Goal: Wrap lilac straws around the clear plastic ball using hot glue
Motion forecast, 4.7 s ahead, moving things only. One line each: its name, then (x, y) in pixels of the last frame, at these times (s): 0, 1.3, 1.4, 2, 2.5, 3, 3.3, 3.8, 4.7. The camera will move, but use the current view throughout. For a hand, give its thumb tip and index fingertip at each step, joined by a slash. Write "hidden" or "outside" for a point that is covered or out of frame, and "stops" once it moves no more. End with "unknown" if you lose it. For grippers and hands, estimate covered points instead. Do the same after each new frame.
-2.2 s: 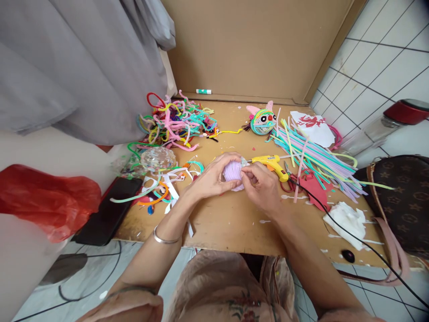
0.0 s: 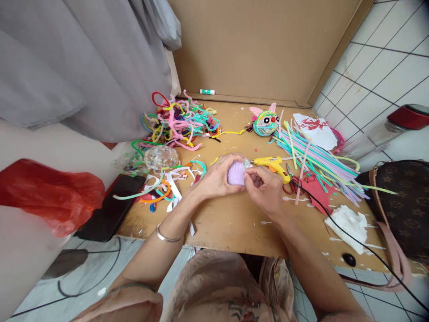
right hand: (249, 176)/(245, 180) (242, 178)/(241, 174) (244, 178)/(242, 175) (248, 178)/(246, 176) (244, 180)/(245, 173) (245, 180)/(246, 175) (247, 176)/(248, 183) (247, 172)/(244, 176) (250, 170)/(247, 171)

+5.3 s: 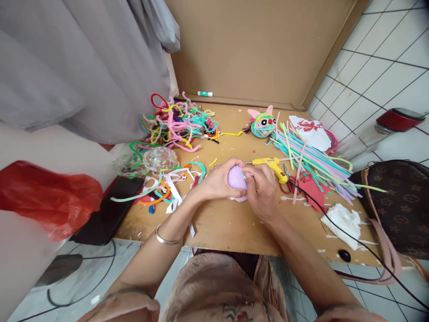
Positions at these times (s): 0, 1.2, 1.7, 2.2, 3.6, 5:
yellow hot glue gun: (271, 165) (273, 154) (265, 157) stops
left hand: (243, 192)/(243, 169) (235, 180)/(232, 160) stops
right hand: (249, 174)/(240, 171) (271, 163)/(278, 163) (264, 167)/(272, 164) (263, 168)/(270, 163) (266, 168)/(273, 170) (265, 168)/(278, 174)

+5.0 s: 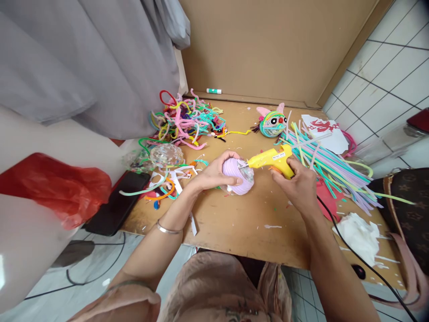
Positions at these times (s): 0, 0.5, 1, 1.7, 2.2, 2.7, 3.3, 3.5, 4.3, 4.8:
yellow hot glue gun: (273, 158) (274, 158) (278, 158) (275, 169) (283, 171) stops
right hand: (273, 171)/(287, 177) (273, 170)/(287, 177) (276, 169)/(288, 175) (274, 165)/(270, 164) (248, 171)/(245, 171) (246, 174)/(244, 178) (247, 177)/(245, 181) stops

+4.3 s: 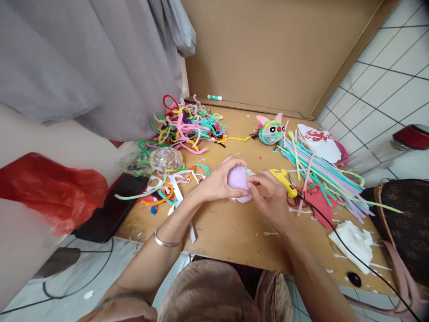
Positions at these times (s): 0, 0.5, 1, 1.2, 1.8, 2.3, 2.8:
left hand: (247, 194)/(247, 168) (248, 192)/(247, 169) (248, 188)/(245, 171) (248, 187)/(246, 174) stops

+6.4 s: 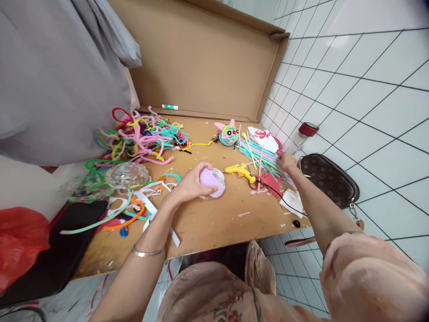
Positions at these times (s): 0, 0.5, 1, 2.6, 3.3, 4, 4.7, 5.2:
lilac pipe cleaner straw: hidden hidden hidden (266, 142) (264, 140) (265, 132) (275, 144) (274, 134)
right hand: (279, 160)/(277, 160) (275, 160)/(276, 160) (279, 158)/(278, 154) (260, 151)/(260, 153) (260, 151)/(264, 154) (266, 149)/(268, 145) (273, 147)/(277, 146) (281, 148)/(280, 144)

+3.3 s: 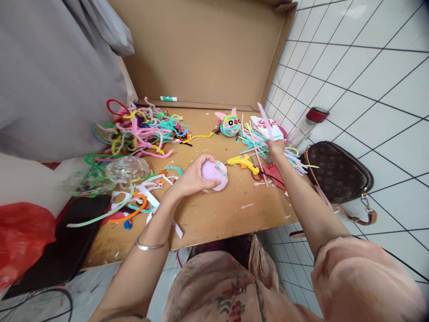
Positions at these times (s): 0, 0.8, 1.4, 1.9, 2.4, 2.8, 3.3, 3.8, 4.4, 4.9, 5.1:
lilac pipe cleaner straw: (267, 128) (268, 119) (279, 132) (278, 121) (278, 118) (224, 158) stops
lilac pipe cleaner straw: hidden hidden hidden hidden hidden hidden (268, 154) (275, 112) hidden hidden hidden
right hand: (264, 141)/(268, 144) (269, 138)/(272, 134) (277, 136)/(282, 135) (286, 137)/(285, 132) (275, 117)/(270, 119) (231, 154)/(230, 157) (269, 156)/(270, 149) (287, 131)/(283, 129) (228, 150)/(223, 144) (222, 165)/(212, 163) (229, 158)/(220, 158)

